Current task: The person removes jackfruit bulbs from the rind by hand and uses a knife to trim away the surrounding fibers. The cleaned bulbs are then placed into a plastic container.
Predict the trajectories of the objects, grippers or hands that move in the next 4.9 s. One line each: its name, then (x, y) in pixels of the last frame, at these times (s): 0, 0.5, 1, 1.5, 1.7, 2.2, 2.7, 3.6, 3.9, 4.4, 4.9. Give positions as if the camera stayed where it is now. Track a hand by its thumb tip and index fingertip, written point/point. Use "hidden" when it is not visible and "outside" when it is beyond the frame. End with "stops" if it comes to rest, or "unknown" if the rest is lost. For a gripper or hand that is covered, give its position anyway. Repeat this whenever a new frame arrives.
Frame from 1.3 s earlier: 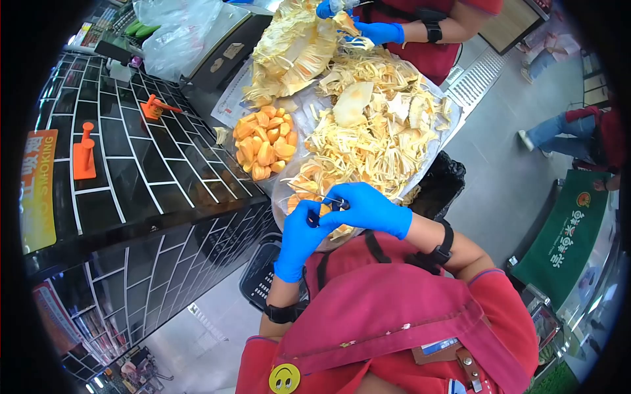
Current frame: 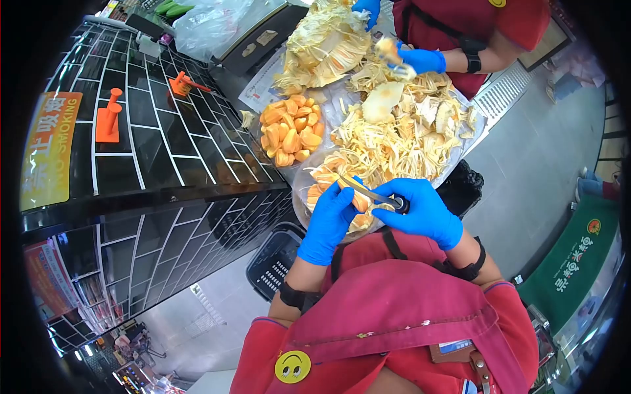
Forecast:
curved knife with black handle: (378, 197) (383, 189) (389, 187) (408, 173) (374, 185) (401, 171) (404, 173) (371, 175) (351, 158) (349, 175) (377, 146)
orange jackfruit bulb: (355, 195) (355, 191) (357, 202) (345, 188) (348, 187) (329, 179) (258, 138) stops
jackfruit bulb with pale fibers: (335, 163) (335, 163) (335, 163) (335, 163) (335, 163) (335, 163) (335, 163) (336, 169) (338, 186) (345, 197) (335, 203)
left hand: (347, 190)/(355, 177) (349, 184)/(356, 175) (351, 197)/(359, 188) (336, 193)/(348, 171) (346, 195)/(350, 166) (331, 183)/(324, 164) (264, 145)/(256, 134) (339, 182)/(331, 171) (346, 198)/(326, 178) (349, 205)/(343, 185) (329, 200)/(341, 187)
right hand: (375, 214)/(378, 200) (376, 202)/(377, 188) (385, 197)/(388, 189) (398, 180)/(399, 159) (375, 199)/(382, 192) (390, 178)/(397, 163) (401, 180)/(403, 173) (362, 185)/(369, 173) (341, 183)/(352, 177) (356, 204)/(359, 189) (380, 174)/(381, 169)

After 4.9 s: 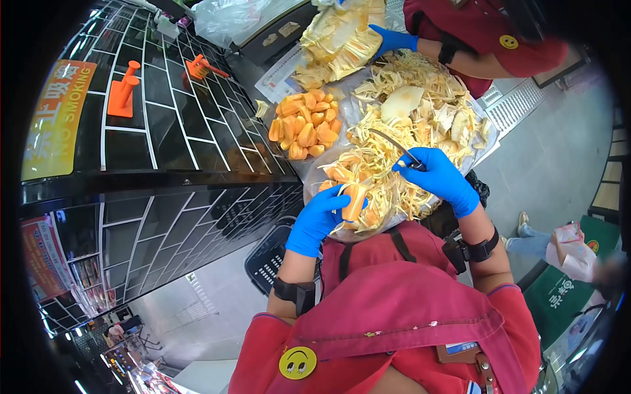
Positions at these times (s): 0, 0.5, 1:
curved knife with black handle: (399, 148) (382, 167) (389, 153)
jackfruit bulb with pale fibers: (352, 201) (365, 195) (364, 192)
left hand: (348, 197)/(359, 185) (368, 204)/(364, 181) (359, 195)/(366, 174)
right hand: (400, 175)/(401, 171) (378, 201)/(382, 191) (387, 183)/(387, 175)

